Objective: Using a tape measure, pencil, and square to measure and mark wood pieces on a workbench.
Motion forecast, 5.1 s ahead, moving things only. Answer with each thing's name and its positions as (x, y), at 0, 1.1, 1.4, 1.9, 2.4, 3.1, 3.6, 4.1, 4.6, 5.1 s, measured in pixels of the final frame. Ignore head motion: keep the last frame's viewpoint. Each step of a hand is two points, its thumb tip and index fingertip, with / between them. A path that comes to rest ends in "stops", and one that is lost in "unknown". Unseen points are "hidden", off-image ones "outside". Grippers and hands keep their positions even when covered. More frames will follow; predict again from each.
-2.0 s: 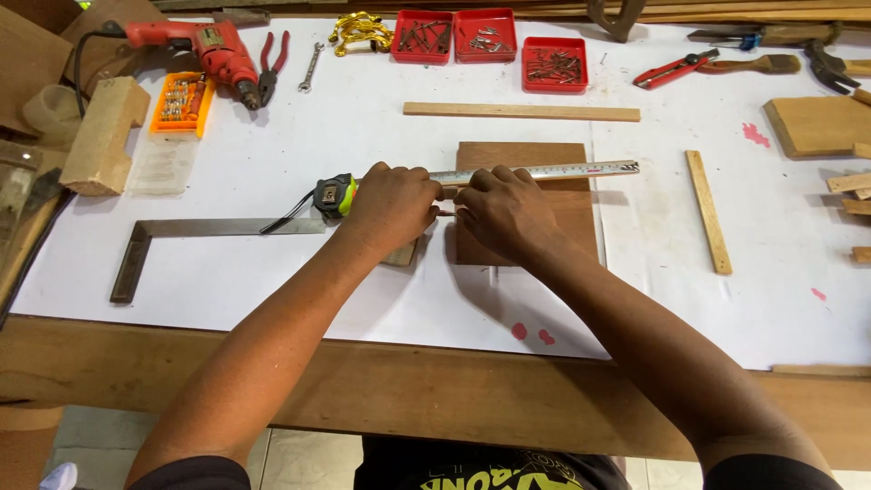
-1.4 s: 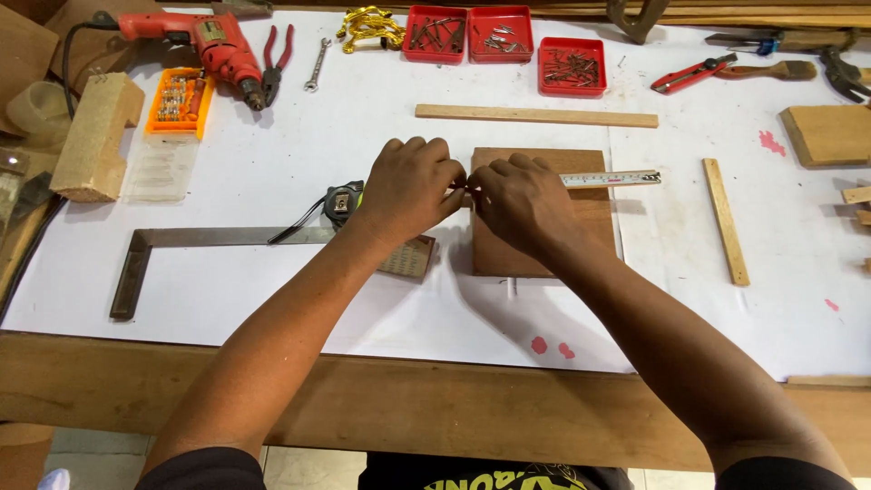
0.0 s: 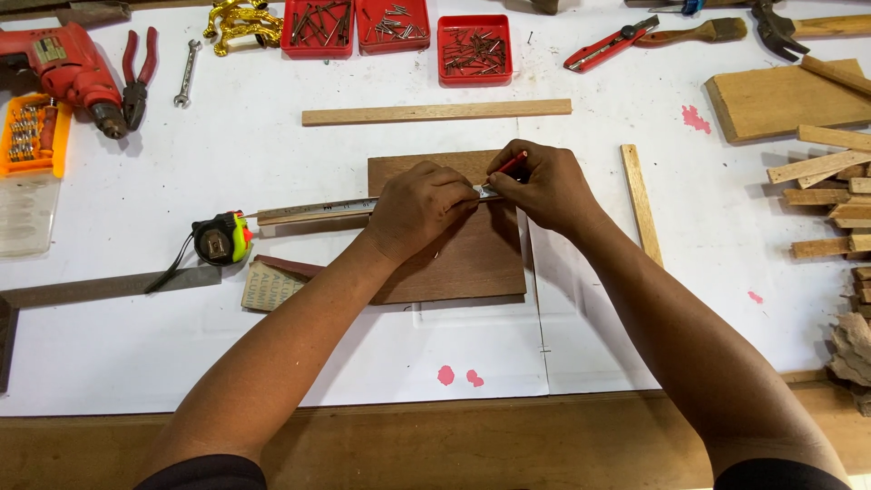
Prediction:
black and green tape measure: (222, 238) (239, 233) (241, 233) (160, 243) (163, 238) (158, 238) (158, 235) (158, 225) stops
red pencil: (509, 165) (536, 178) (544, 177) (515, 167) (524, 175) (519, 189) (517, 194) (516, 193) (518, 188) (439, 176)
long pale wooden strip: (395, 208) (412, 203) (419, 201) (419, 201) (413, 191) (411, 211) stops
left hand: (475, 204)/(471, 195) (486, 198)/(486, 187) (488, 185)/(492, 175) (412, 199)/(417, 193) (412, 194)/(417, 189) (409, 206)/(411, 200) (413, 220)/(409, 207) (408, 220)/(407, 208) stops
right hand: (490, 179)/(494, 175) (515, 183)/(514, 167) (523, 173)/(523, 162) (487, 170)/(482, 159) (497, 188)/(497, 170) (490, 198)/(495, 177) (489, 207)/(494, 184) (488, 207)/(493, 184) (490, 206)/(495, 183) (418, 188)/(423, 183)

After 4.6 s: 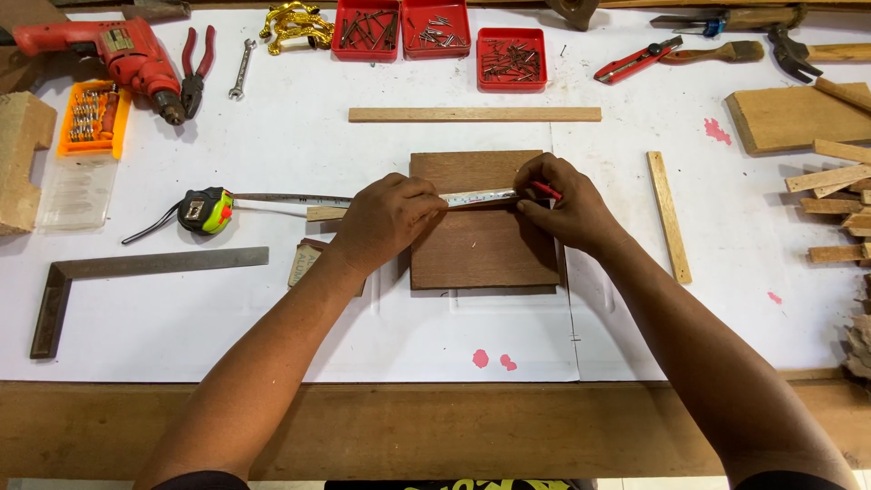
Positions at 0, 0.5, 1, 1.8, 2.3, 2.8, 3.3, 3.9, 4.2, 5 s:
black and green tape measure: (205, 210) (209, 210) (207, 209) (231, 209) (301, 197) (284, 188) (275, 186) (268, 192) (268, 189) (270, 184)
red pencil: (546, 189) (473, 175) (468, 172) (498, 203) (568, 210) (539, 189) (558, 186) (557, 191) (554, 197) (473, 179)
long pale wooden strip: (446, 206) (447, 202) (448, 201) (471, 202) (538, 200) (523, 204) stops
left hand: (432, 218)/(440, 205) (438, 218)/(437, 206) (440, 215)/(437, 206) (458, 214)/(461, 202) (524, 211)/(529, 198) (463, 204)/(474, 191) (442, 224)/(448, 214) (446, 220)/(450, 213) (445, 218)/(452, 210) (438, 218)/(453, 207)
right hand: (518, 206)/(523, 184) (452, 186)/(456, 182) (452, 184)/(457, 185) (482, 219)/(483, 199) (560, 208)/(556, 195) (522, 188)/(515, 181) (537, 195)/(538, 182) (532, 200)/(535, 189) (530, 208)/(535, 194) (466, 179)/(461, 168)

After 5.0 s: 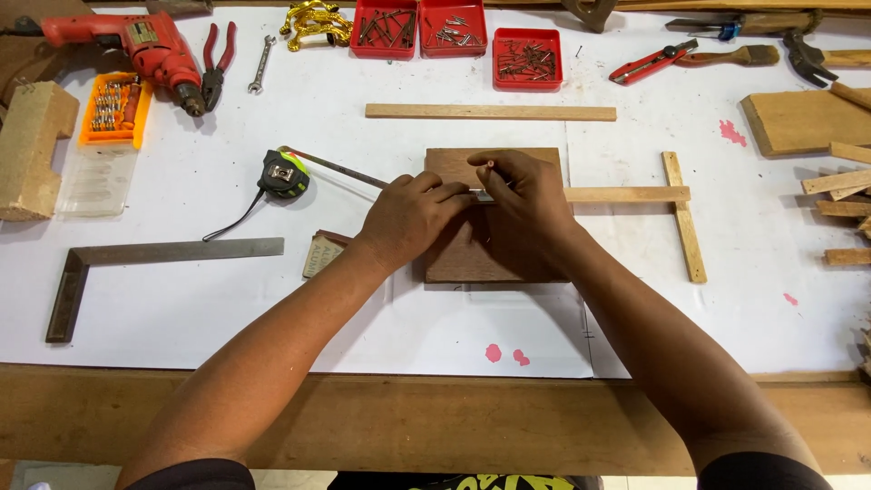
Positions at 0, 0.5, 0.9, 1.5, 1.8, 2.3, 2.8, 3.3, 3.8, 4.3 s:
red pencil: (487, 171) (499, 164) (504, 160) (507, 133) (506, 131) (504, 128) (502, 124) (584, 140) (631, 119) hidden
long pale wooden strip: (536, 196) (537, 194) (537, 193) (559, 198) (553, 190) stops
left hand: (451, 210)/(466, 200) (454, 211)/(466, 198) (453, 209)/(466, 197) (412, 187)/(425, 176) (400, 181)/(402, 172) (406, 174)/(406, 153) (465, 180)/(460, 153) (591, 148)/(586, 135) (639, 113)/(633, 110) (628, 129)/(627, 109)
right hand: (480, 171)/(475, 161) (483, 171)/(487, 176) (486, 165)/(488, 166) (485, 141)/(483, 138) (487, 184)/(486, 167) (478, 171)/(483, 170) (499, 150)/(488, 146) (615, 120)/(615, 115) (667, 118)/(668, 112) (640, 126)/(642, 109)

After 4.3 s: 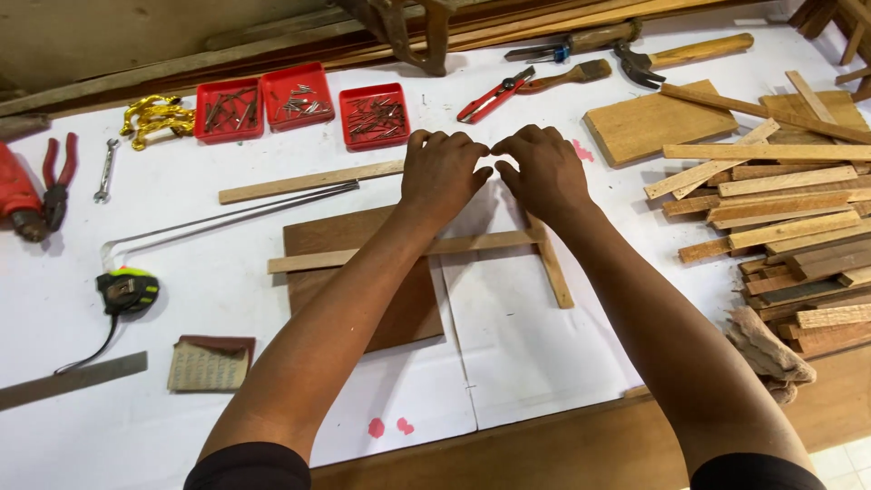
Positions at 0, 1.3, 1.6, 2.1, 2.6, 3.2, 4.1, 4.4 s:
black and green tape measure: (128, 291) (157, 272) (136, 280) (43, 330) (83, 336) (153, 332) (167, 300) (138, 264)
left hand: (488, 172)/(483, 154) (201, 284)/(170, 241) (179, 288)/(158, 237) (106, 308)/(125, 276) (146, 311)/(154, 291) (209, 310)/(203, 286) (221, 297)/(201, 244) (187, 268)/(170, 220)
right hand: (499, 167)/(498, 151) (185, 270)/(187, 253) (178, 251)/(170, 234) (140, 266)/(121, 253) (182, 289)/(183, 275) (227, 294)/(228, 281) (231, 288)/(208, 258) (197, 277)/(181, 234)

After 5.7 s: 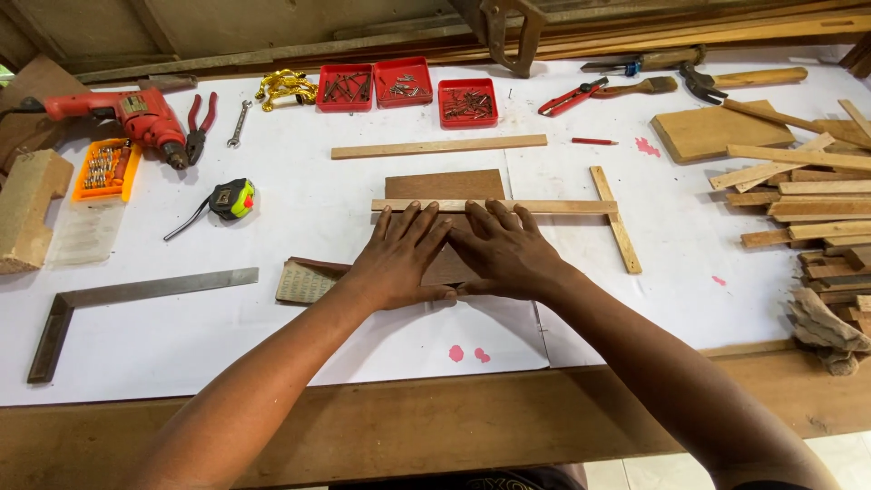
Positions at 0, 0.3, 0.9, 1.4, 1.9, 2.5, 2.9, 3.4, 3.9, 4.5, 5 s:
long pale wooden strip: (494, 207) (493, 192) (482, 191) (456, 195) (433, 204) stops
dark brown wooden board: (446, 226) (448, 213) (440, 209) (451, 208) (441, 184) stops
short pale wooden slat: (825, 188) (825, 188) (825, 188) (825, 188) (825, 188) (825, 188) (825, 188) (825, 188) (825, 188) (832, 198) (826, 216)
left hand: (456, 300)/(446, 219) (458, 277)/(447, 206) (445, 215)/(439, 179) (409, 202)/(411, 192) (384, 211)/(386, 198) (486, 225)/(488, 194) (609, 249)/(624, 213) (771, 261)/(794, 222) (782, 236)/(799, 210) (803, 223)/(797, 217) (801, 231)/(798, 222)
right hand: (454, 296)/(452, 229) (456, 275)/(453, 214) (464, 235)/(464, 192) (476, 200)/(475, 186) (450, 206)/(449, 195) (502, 218)/(501, 192) (631, 242)/(638, 213) (808, 248)/(830, 224) (819, 221)/(839, 229) (819, 231)/(856, 212) (828, 236)/(862, 196)

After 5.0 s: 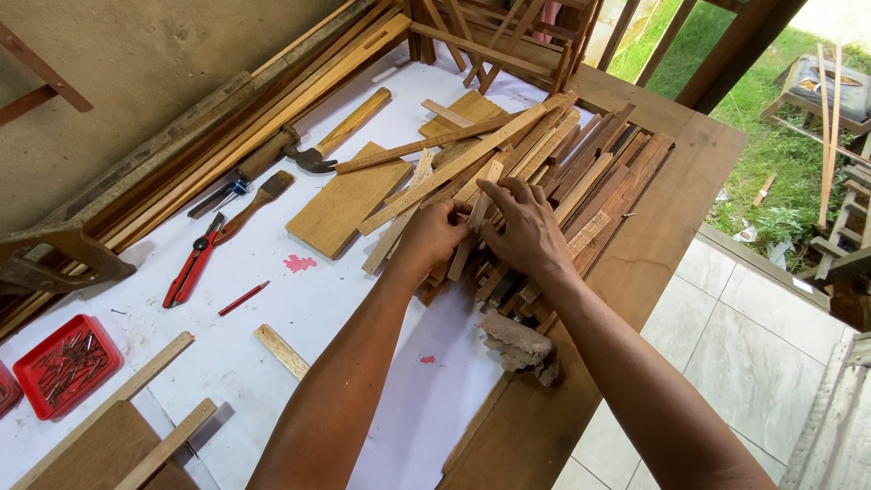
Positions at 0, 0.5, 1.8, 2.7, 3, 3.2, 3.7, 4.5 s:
left hand: (473, 226)/(471, 215) (471, 221)/(476, 200) (450, 205)/(454, 201) (444, 213)/(446, 189) (459, 201)/(463, 190) (466, 208)/(459, 187) (476, 219)/(483, 199) (466, 229)/(456, 200)
right hand: (488, 224)/(482, 180) (482, 216)/(494, 167) (483, 230)/(494, 176) (485, 226)/(492, 198) (485, 224)/(497, 168) (480, 220)/(494, 170) (489, 215)/(500, 169) (483, 226)/(492, 201)

